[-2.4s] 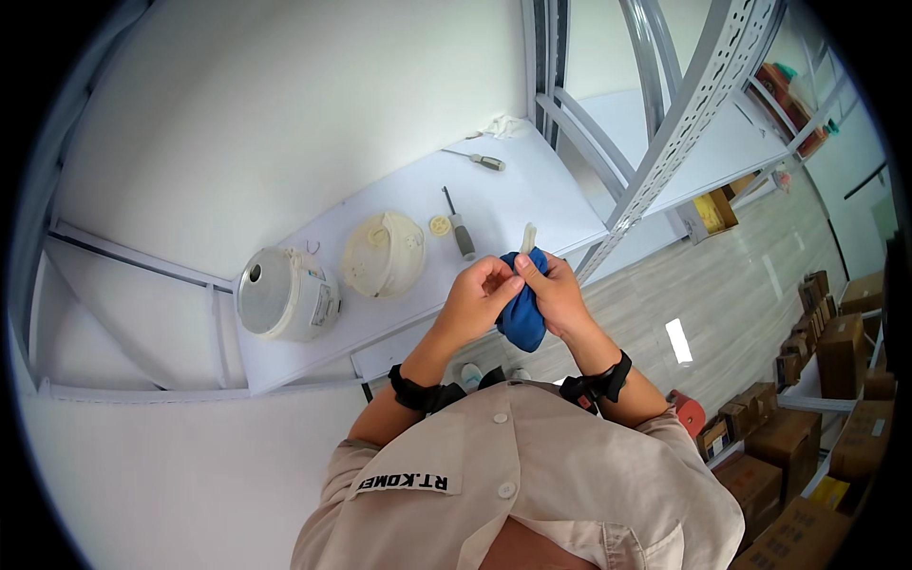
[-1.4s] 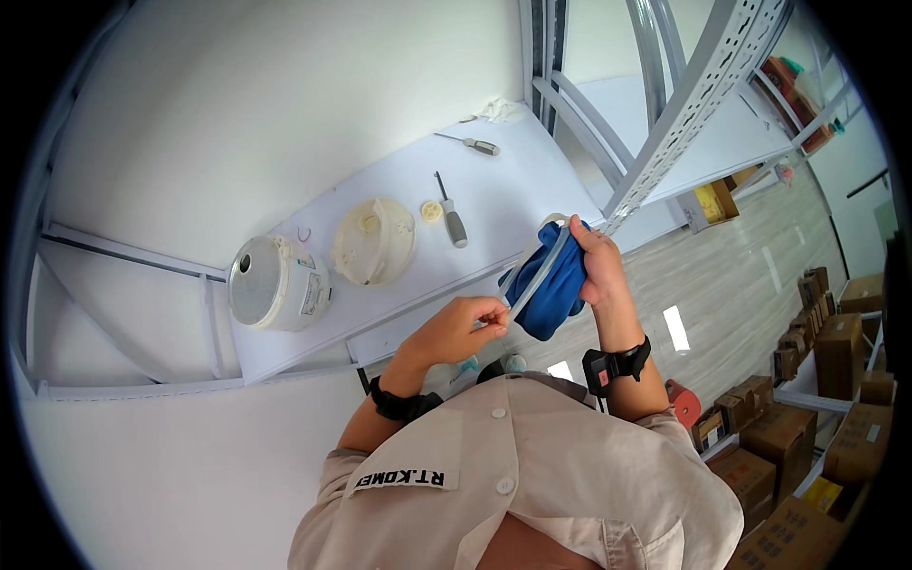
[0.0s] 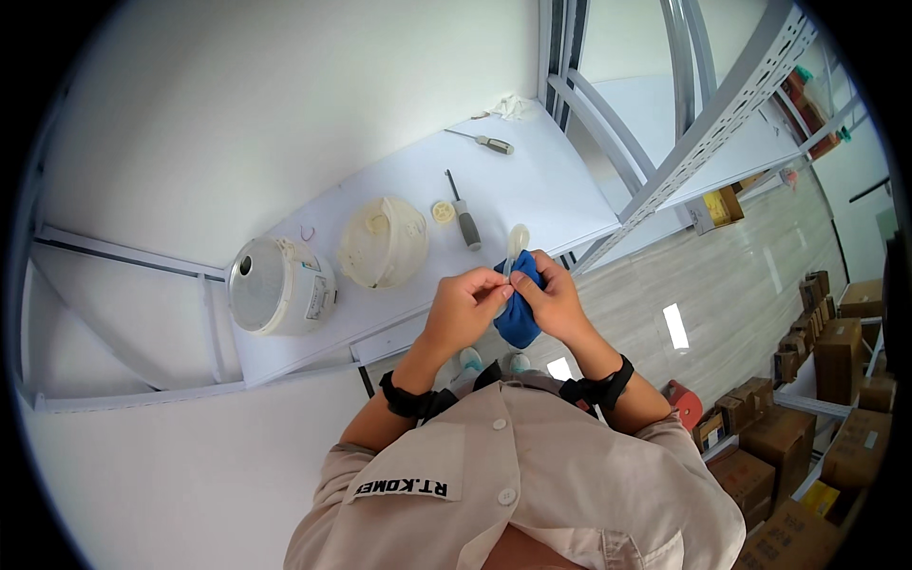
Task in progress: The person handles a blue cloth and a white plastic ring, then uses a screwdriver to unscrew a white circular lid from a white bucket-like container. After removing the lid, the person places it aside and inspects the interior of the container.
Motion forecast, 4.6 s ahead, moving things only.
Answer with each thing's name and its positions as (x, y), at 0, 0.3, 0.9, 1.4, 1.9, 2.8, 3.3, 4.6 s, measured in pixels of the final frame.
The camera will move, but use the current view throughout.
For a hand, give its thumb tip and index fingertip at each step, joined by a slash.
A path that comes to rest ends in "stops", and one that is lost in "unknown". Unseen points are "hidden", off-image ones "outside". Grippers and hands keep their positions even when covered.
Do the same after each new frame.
blue cloth: (517, 306) (525, 309) (538, 300) (509, 296) (516, 272) (533, 302) (530, 311) (562, 314)
translucent white plastic ring: (513, 256) (509, 264) (509, 281) (476, 278) (501, 318) (519, 267) (529, 277) (542, 275)
left hand: (506, 289)/(505, 287) (506, 304)/(499, 302) (499, 314)/(507, 285) (493, 282)/(493, 284) (506, 288)/(510, 283) (513, 287)/(519, 281) (524, 289)/(530, 285) (545, 302)/(553, 272)
right hand: (512, 278)/(514, 274) (515, 276)/(514, 278) (535, 265)/(525, 268) (526, 275)/(526, 268) (521, 294)/(506, 288) (524, 289)/(530, 264) (537, 281)/(538, 268) (585, 301)/(567, 292)

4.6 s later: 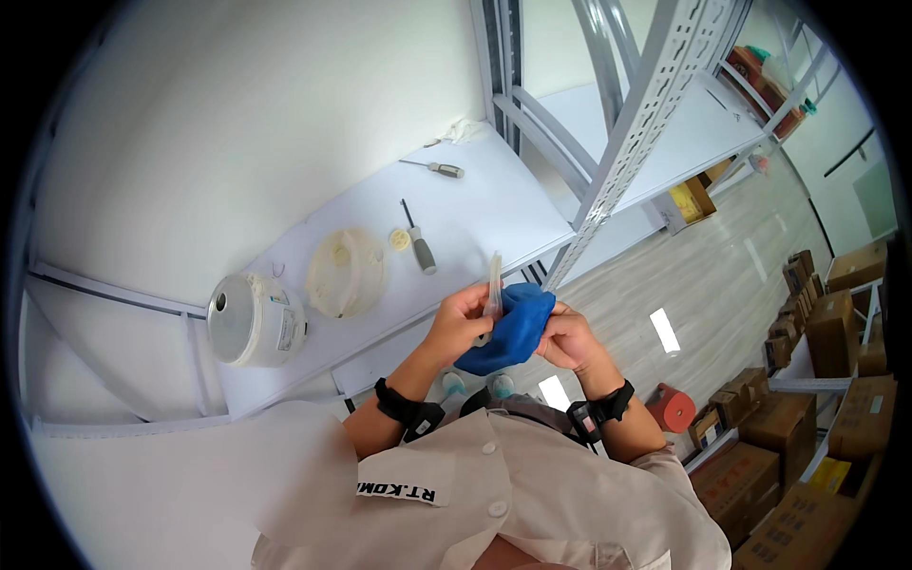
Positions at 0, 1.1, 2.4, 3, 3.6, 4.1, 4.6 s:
blue cloth: (514, 328) (511, 318) (514, 291) (495, 295) (520, 278) (510, 280) (480, 309)
translucent white plastic ring: (493, 292) (513, 280) (496, 296) (494, 248) (505, 286) (495, 285) (480, 255)
left hand: (498, 318)/(504, 288) (505, 311)/(501, 308) (471, 366)/(460, 359) (491, 298)/(488, 297) (480, 338)/(476, 335) (456, 352)/(453, 343) (474, 306)/(478, 291)
right hand: (537, 313)/(517, 305) (520, 298)/(516, 291) (537, 240)/(519, 241) (499, 256)/(489, 250) (537, 242)/(523, 232) (523, 250)/(511, 240) (479, 278)/(474, 271)

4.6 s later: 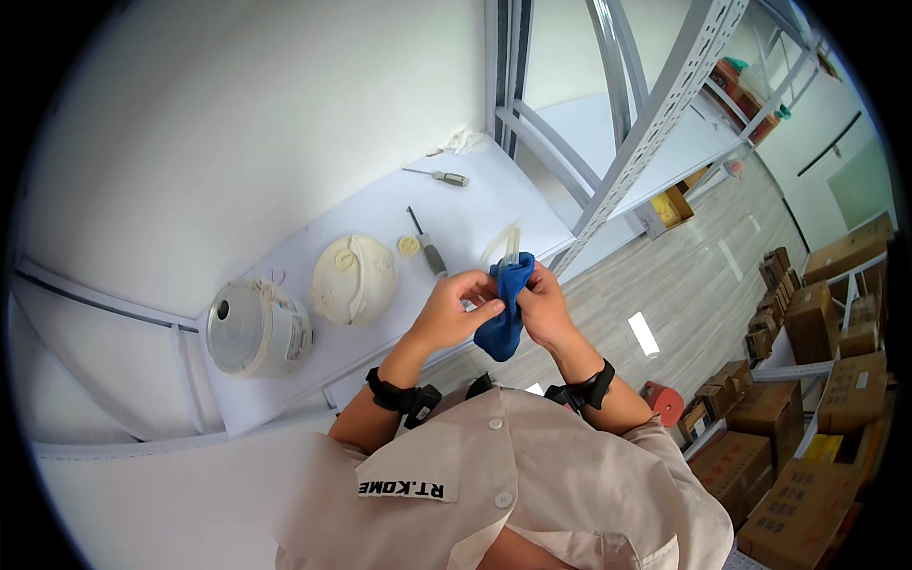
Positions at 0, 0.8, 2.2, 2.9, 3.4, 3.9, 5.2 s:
blue cloth: (504, 308) (503, 319) (508, 312) (533, 287) (567, 285) (495, 232) (493, 227)
translucent white plastic ring: (503, 256) (515, 269) (507, 261) (521, 286) (429, 341) (453, 306) (410, 323)
left hand: (498, 305)/(500, 290) (495, 319)/(491, 317) (504, 313)/(497, 310) (483, 346)/(478, 344) (428, 341)/(431, 339) (430, 345)/(432, 337) (413, 356)/(408, 350)
right hand: (503, 278)/(498, 271) (507, 295)/(499, 280) (508, 281)/(499, 273) (561, 236)/(547, 235) (579, 245)/(566, 248) (513, 190)/(507, 177) (446, 260)/(451, 235)

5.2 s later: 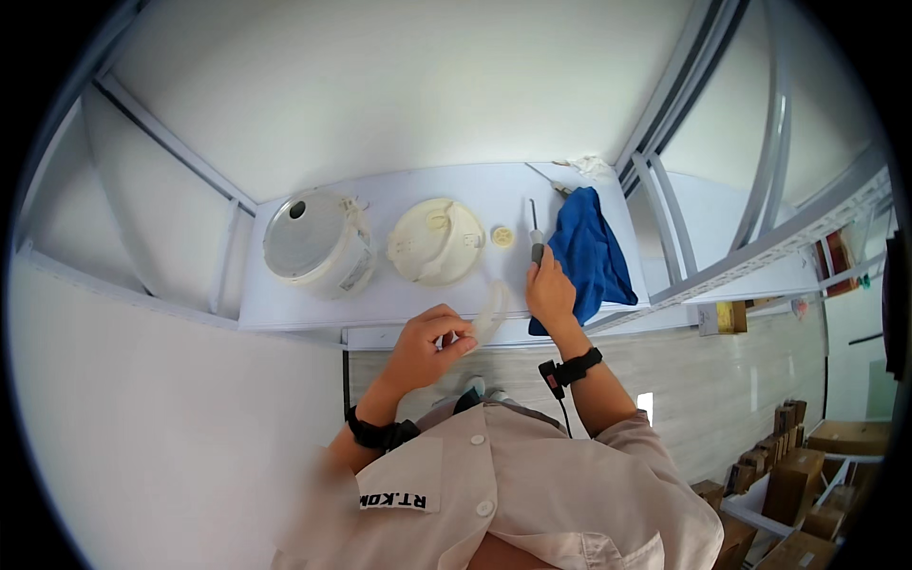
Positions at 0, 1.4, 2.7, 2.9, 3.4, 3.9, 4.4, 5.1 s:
translucent white plastic ring: (487, 313) (539, 270) stops
large gray-handled screwdriver with black shaft: (537, 239) (535, 282) (531, 286) (490, 284) (377, 245) (323, 236) (314, 231) (304, 216)
left hand: (471, 343)/(469, 335) (492, 232)/(502, 235) (415, 311)/(416, 304) (375, 312)/(375, 304) (329, 257)/(325, 247) (350, 258)/(345, 252) stops
right hand: (532, 267)/(547, 247) (558, 309)/(552, 287) (559, 312)/(548, 287) (520, 304)/(510, 281) (399, 254)/(417, 233) (330, 244)/(354, 220) (320, 232)/(349, 213) (288, 217)/(339, 219)

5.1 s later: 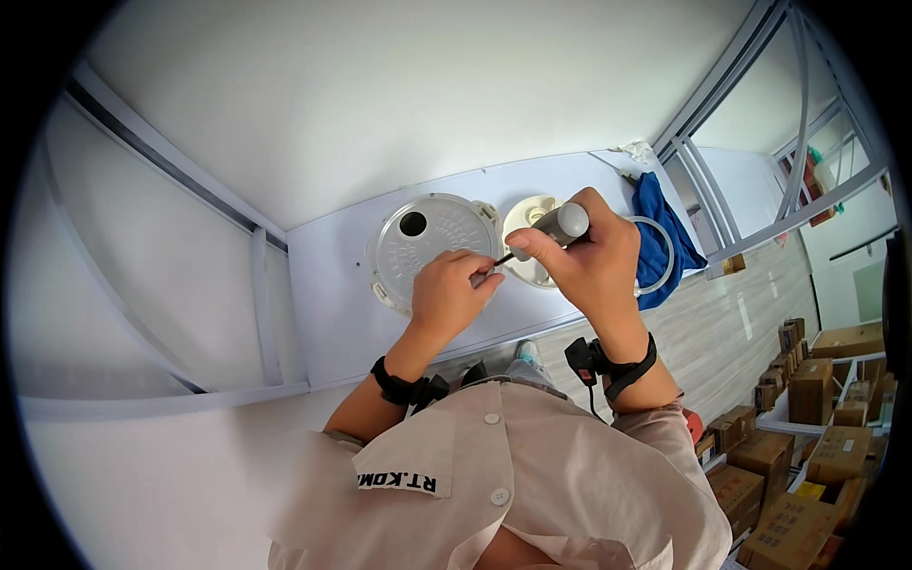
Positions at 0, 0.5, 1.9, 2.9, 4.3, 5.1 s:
large gray-handled screwdriver with black shaft: (542, 235) (528, 231) (520, 230) stops
right hand: (501, 237)/(573, 235) (498, 222)/(554, 199) (521, 224)/(528, 173) (522, 228)/(528, 176) (532, 221)/(539, 168) (532, 223)/(537, 171)

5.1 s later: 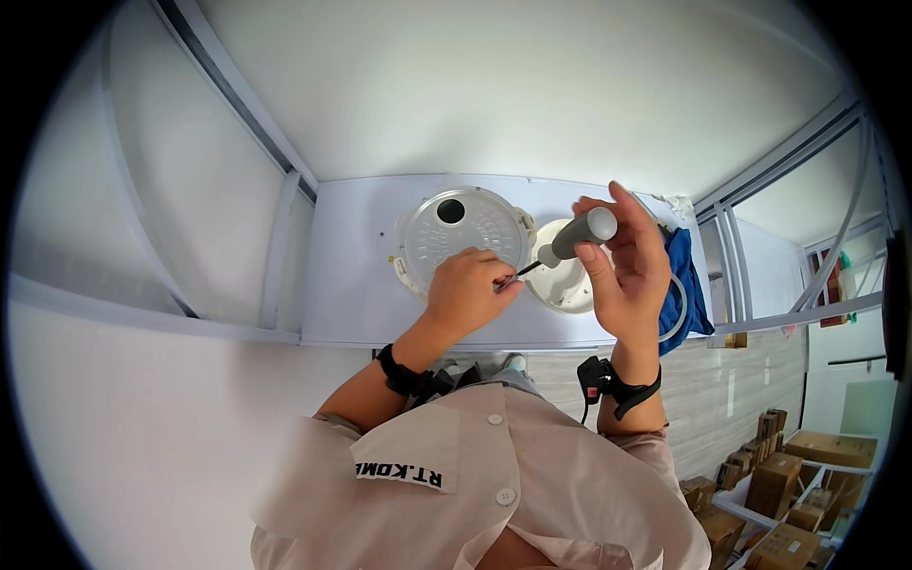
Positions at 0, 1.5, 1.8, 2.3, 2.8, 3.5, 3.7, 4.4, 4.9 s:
large gray-handled screwdriver with black shaft: (561, 245) (568, 232) (575, 229) (604, 232) (580, 264) (526, 289) (519, 291) (524, 287) (511, 289)
left hand: (517, 286)/(509, 280) (516, 277)/(508, 272) (518, 279)/(509, 271) (516, 270)/(508, 265) (473, 302)/(475, 284) (469, 309)/(466, 300) stops
right hand: (573, 246)/(592, 197) (570, 229)/(600, 172) (578, 227)/(611, 168) (615, 240)/(657, 188) (590, 281)/(639, 225) (536, 306)/(570, 256) (533, 307)/(559, 252) (538, 303)/(571, 250) (510, 306)/(533, 256)

